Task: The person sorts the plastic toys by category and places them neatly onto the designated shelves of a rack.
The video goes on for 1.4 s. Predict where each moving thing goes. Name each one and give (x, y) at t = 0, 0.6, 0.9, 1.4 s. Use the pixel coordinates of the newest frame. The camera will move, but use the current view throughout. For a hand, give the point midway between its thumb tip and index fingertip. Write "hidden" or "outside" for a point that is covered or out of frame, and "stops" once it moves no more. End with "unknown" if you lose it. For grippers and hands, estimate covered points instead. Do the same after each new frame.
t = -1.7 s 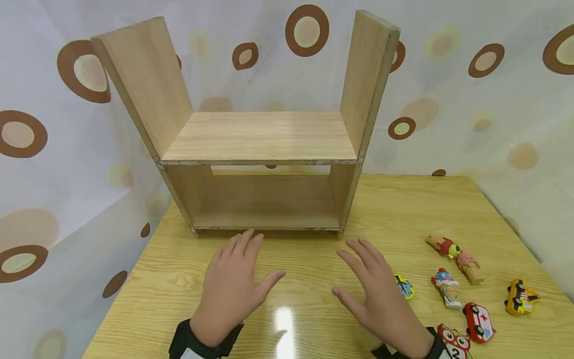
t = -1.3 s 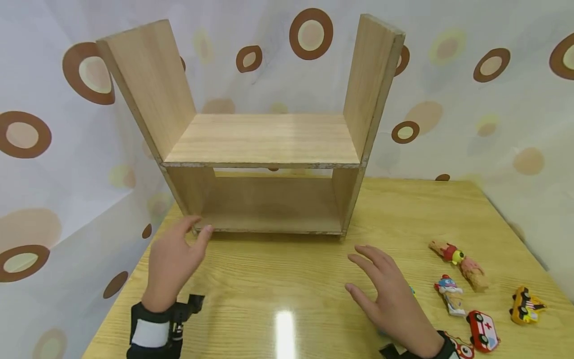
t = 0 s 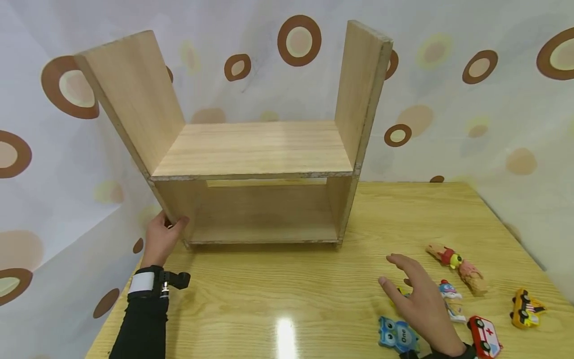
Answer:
wooden shelf rack: (254, 173) (254, 173) (265, 175) (287, 178)
left hand: (193, 211) (194, 213) (199, 213) (217, 215)
right hand: (385, 262) (395, 265) (407, 270) (429, 276)

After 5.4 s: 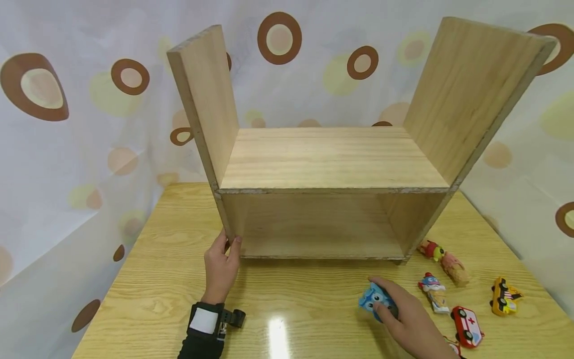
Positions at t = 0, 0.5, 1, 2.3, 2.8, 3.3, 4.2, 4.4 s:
blue owl toy: (378, 302) (362, 273) (325, 249) (279, 238) (264, 236) (259, 237) stops
right hand: (372, 285) (362, 259) (327, 239) (284, 227) (270, 227) (266, 229) (267, 230) (278, 228)

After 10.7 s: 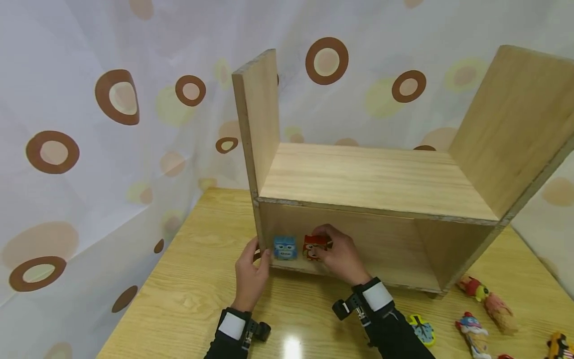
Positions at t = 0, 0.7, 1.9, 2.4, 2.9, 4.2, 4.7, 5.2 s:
right hand: (318, 239) (315, 241) (426, 314) unknown

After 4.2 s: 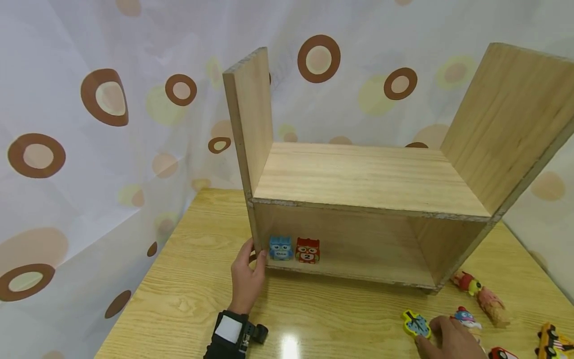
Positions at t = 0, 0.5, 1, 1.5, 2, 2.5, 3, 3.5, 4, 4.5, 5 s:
yellow and blue tree toy: (416, 325) (416, 325) (419, 329) (410, 317) (403, 294) (393, 261) (373, 244) (358, 248) (337, 252) (334, 254) (333, 256)

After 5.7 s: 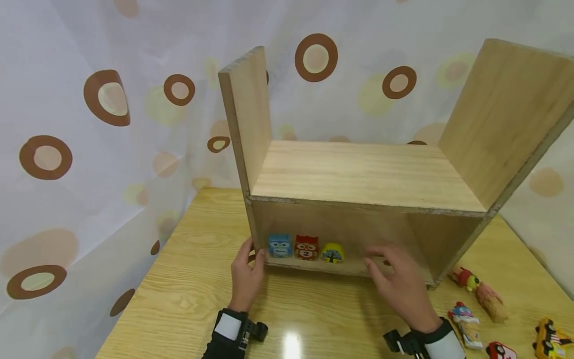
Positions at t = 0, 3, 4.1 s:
red and white toy ambulance: (501, 352) (502, 337) (406, 261)
right hand: (368, 253) (505, 323) (409, 255)

